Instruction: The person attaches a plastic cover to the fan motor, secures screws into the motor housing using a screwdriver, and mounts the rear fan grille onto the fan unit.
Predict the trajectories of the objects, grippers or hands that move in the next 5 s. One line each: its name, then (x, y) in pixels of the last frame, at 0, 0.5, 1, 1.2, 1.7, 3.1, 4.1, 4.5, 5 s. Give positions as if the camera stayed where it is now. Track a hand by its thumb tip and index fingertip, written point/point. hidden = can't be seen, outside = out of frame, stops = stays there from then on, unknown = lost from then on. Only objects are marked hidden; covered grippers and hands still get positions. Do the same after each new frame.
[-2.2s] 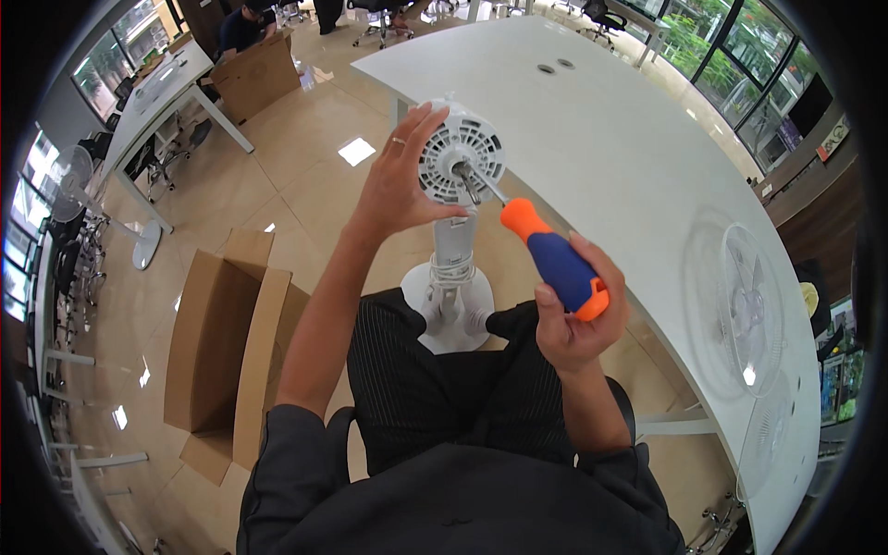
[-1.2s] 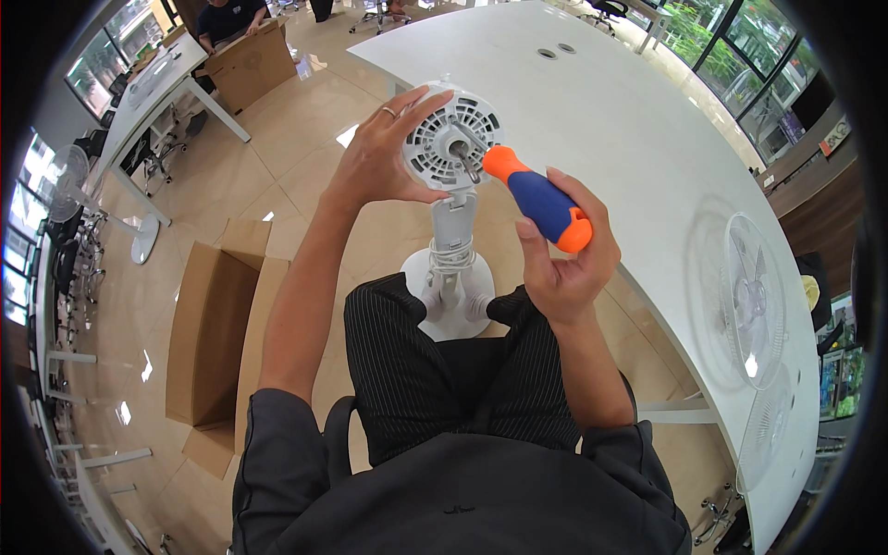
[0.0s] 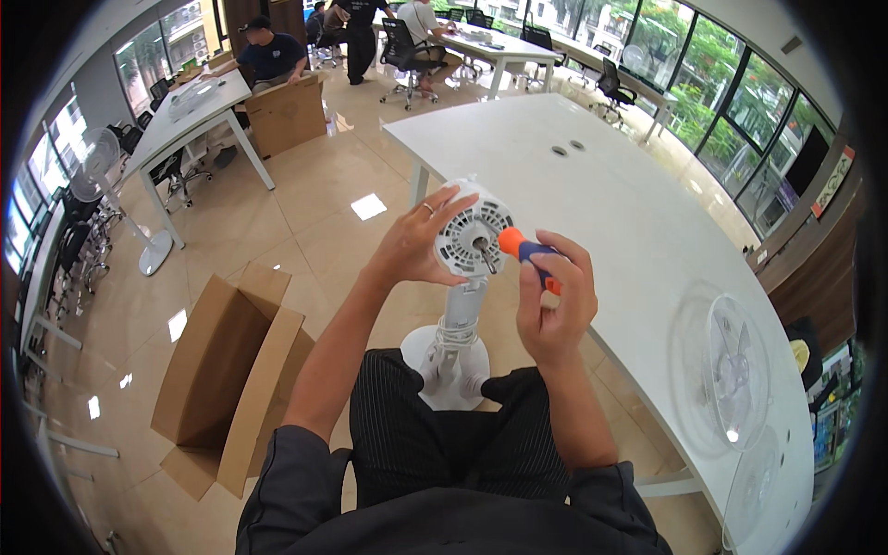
orange and blue screwdriver: (524, 251) (526, 263) (503, 283) (501, 277) (505, 280) (513, 281) (517, 281) (519, 287) (514, 278)
left hand: (468, 279)/(473, 198) (467, 284)/(468, 201) (483, 285)/(520, 285) (480, 271)/(513, 277) (480, 267)/(515, 275) (489, 274)/(529, 269) (506, 265)/(540, 267) (515, 265)/(547, 273) (502, 263)/(539, 265)
right hand: (515, 266)/(541, 244) (516, 266)/(546, 263) (487, 303)/(504, 292) (497, 319)/(505, 286) (496, 320)/(540, 317) (514, 321)/(540, 294) (520, 321)/(545, 300) (525, 325)/(540, 303) (536, 322)/(537, 299)

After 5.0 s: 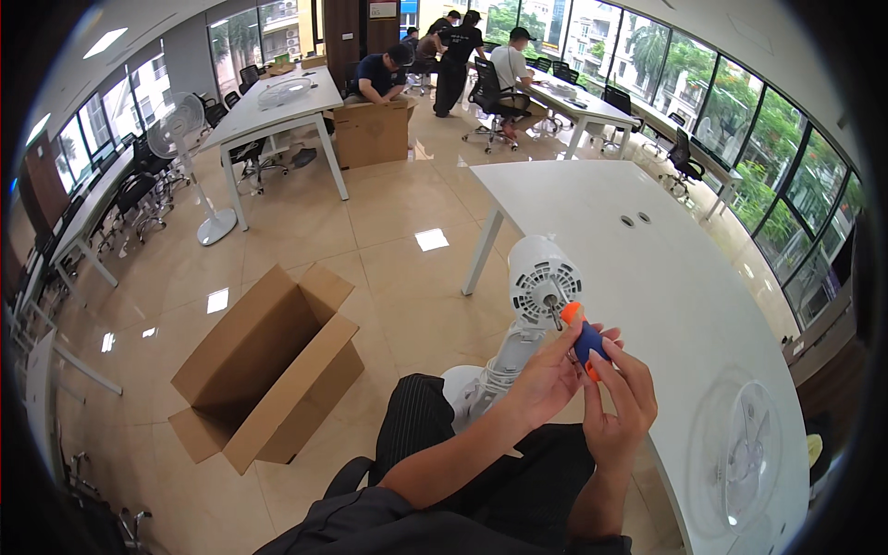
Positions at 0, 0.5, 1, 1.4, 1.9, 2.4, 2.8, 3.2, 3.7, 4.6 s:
orange and blue screwdriver: (581, 333) (583, 325) (580, 326) (580, 325) (606, 370) (598, 370) (592, 367) (592, 362) (597, 358) (598, 355)
left hand: (573, 318)/(603, 326) (531, 324)/(522, 243) (541, 328)/(550, 255) (537, 327)/(544, 255) (545, 344)/(515, 272) (572, 344)/(587, 347) (576, 337)/(594, 339) (577, 332)/(596, 336) stops
right hand: (592, 373)/(598, 354) (589, 370)/(594, 347) (569, 362)/(600, 346) (567, 358)/(595, 339) (592, 404)/(622, 400) (584, 400)/(610, 397) (582, 394)/(602, 394) (585, 391)/(602, 389) (582, 384)/(623, 378) (595, 381)/(618, 384)

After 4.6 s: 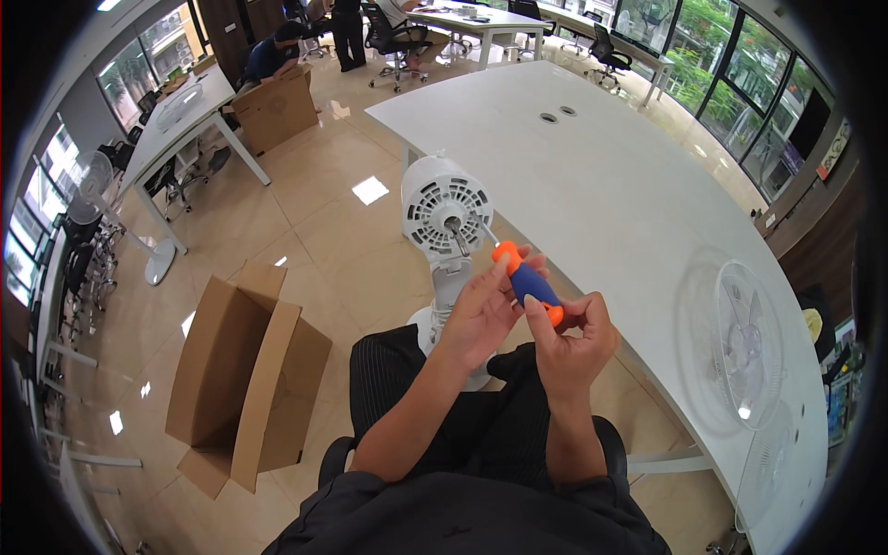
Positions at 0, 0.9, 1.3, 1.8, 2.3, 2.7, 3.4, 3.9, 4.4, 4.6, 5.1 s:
orange and blue screwdriver: (522, 275) (515, 270) (519, 266) (529, 287) (499, 316) (497, 311) (497, 308) (498, 304) (496, 302) (495, 306) (491, 309)
left hand: (494, 256)/(523, 251) (491, 255)/(518, 246) (494, 254)/(527, 248) (503, 270)/(533, 263) (480, 293)/(504, 276) (478, 287)/(504, 271) (474, 288)/(503, 273) (479, 287)/(501, 284) (478, 294)/(504, 286) stops
right hand: (525, 306)/(555, 304) (526, 314)/(545, 287) (522, 299)/(546, 277) (534, 324)/(560, 307) (508, 356)/(518, 343) (506, 352)/(511, 340) (503, 344)/(524, 325) (501, 350)/(529, 335) (513, 345)/(525, 321) (501, 351)/(513, 323) (493, 349)/(511, 322)

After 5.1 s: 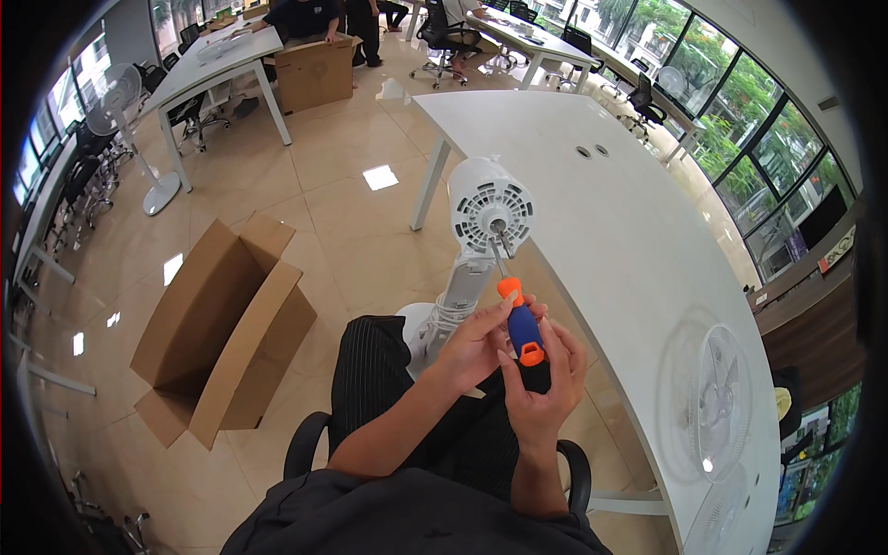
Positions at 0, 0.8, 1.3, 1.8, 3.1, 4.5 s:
orange and blue screwdriver: (518, 312) (514, 315) (497, 303) (494, 297) (484, 293) (473, 283)
left hand: (503, 300)/(529, 298) (501, 297)/(517, 302) (481, 287)/(512, 295) (476, 282)/(507, 287) (476, 261)/(500, 276) (459, 266)/(501, 272)
right hand: (512, 350)/(538, 327) (508, 353)/(533, 333) (499, 348)/(504, 335) (495, 340)/(501, 326) (480, 348)/(491, 323) (461, 331)/(475, 310)

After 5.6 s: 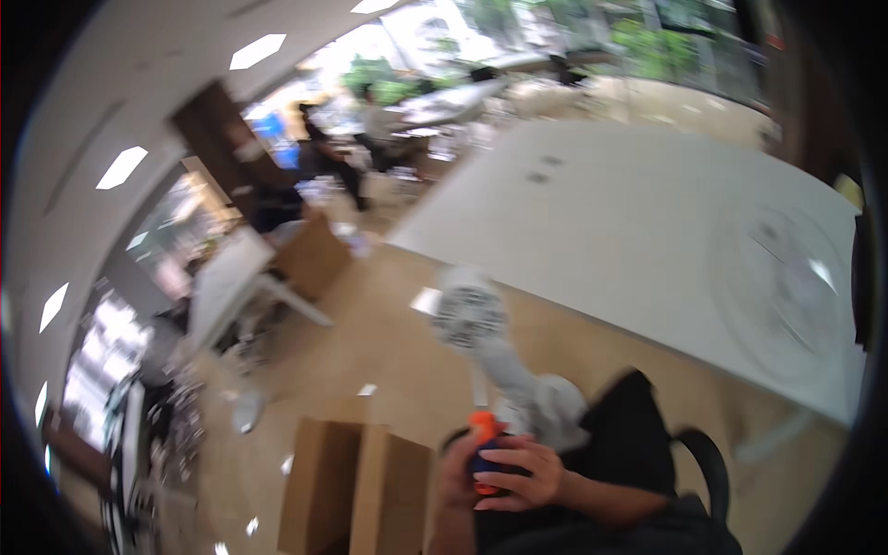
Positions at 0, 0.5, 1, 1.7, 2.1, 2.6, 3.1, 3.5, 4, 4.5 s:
orange and blue screwdriver: (484, 441) (613, 342) (657, 277) stops
clear plastic fan blade: (791, 275) (791, 275) (791, 275) (798, 265) (816, 239) (660, 201) (634, 221) (619, 228) stops
left hand: (464, 436)/(498, 426) (620, 344)/(611, 349) (661, 279)/(654, 278) (644, 311)/(618, 271) (628, 335)/(594, 295) (597, 425)/(574, 399) (598, 437)/(582, 412) (566, 450)/(561, 437) (546, 434)/(542, 424) (534, 441)/(531, 430)
right hand: (478, 502)/(481, 476) (744, 340)/(740, 338) (803, 342)/(789, 352) (802, 283)/(800, 292) (825, 261)/(821, 273) (693, 233)/(688, 243) (656, 238)/(655, 249) unknown

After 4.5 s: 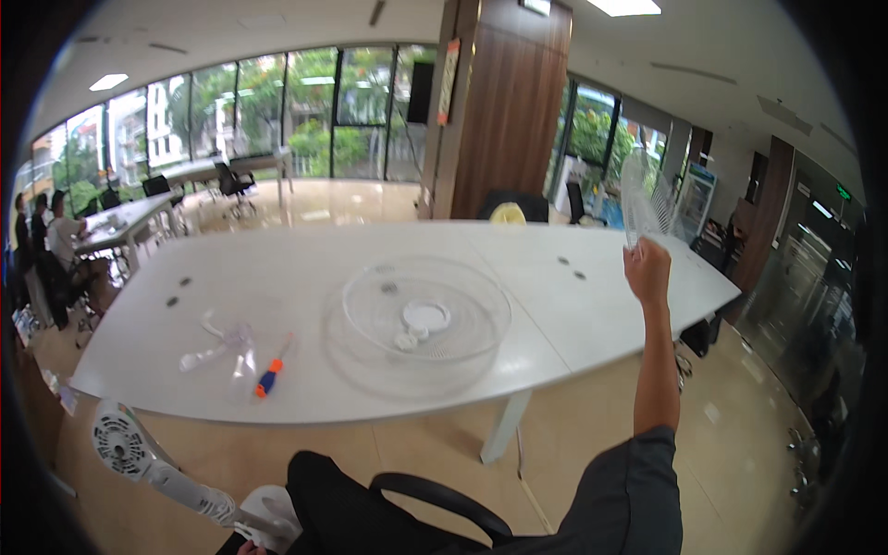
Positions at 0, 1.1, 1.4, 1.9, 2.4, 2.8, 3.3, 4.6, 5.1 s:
white rear fan grille: (644, 198) (93, 462) (122, 447) (126, 435) (124, 441) (127, 442) (129, 438) (120, 445) (122, 443)
right hand: (632, 251)/(642, 259) (186, 377)/(209, 319) (210, 389)/(208, 385) (222, 431)/(221, 422) (220, 455)/(225, 438) (226, 477)/(232, 464) (236, 483)/(240, 457) (190, 371)/(195, 338) (250, 349)/(265, 348)

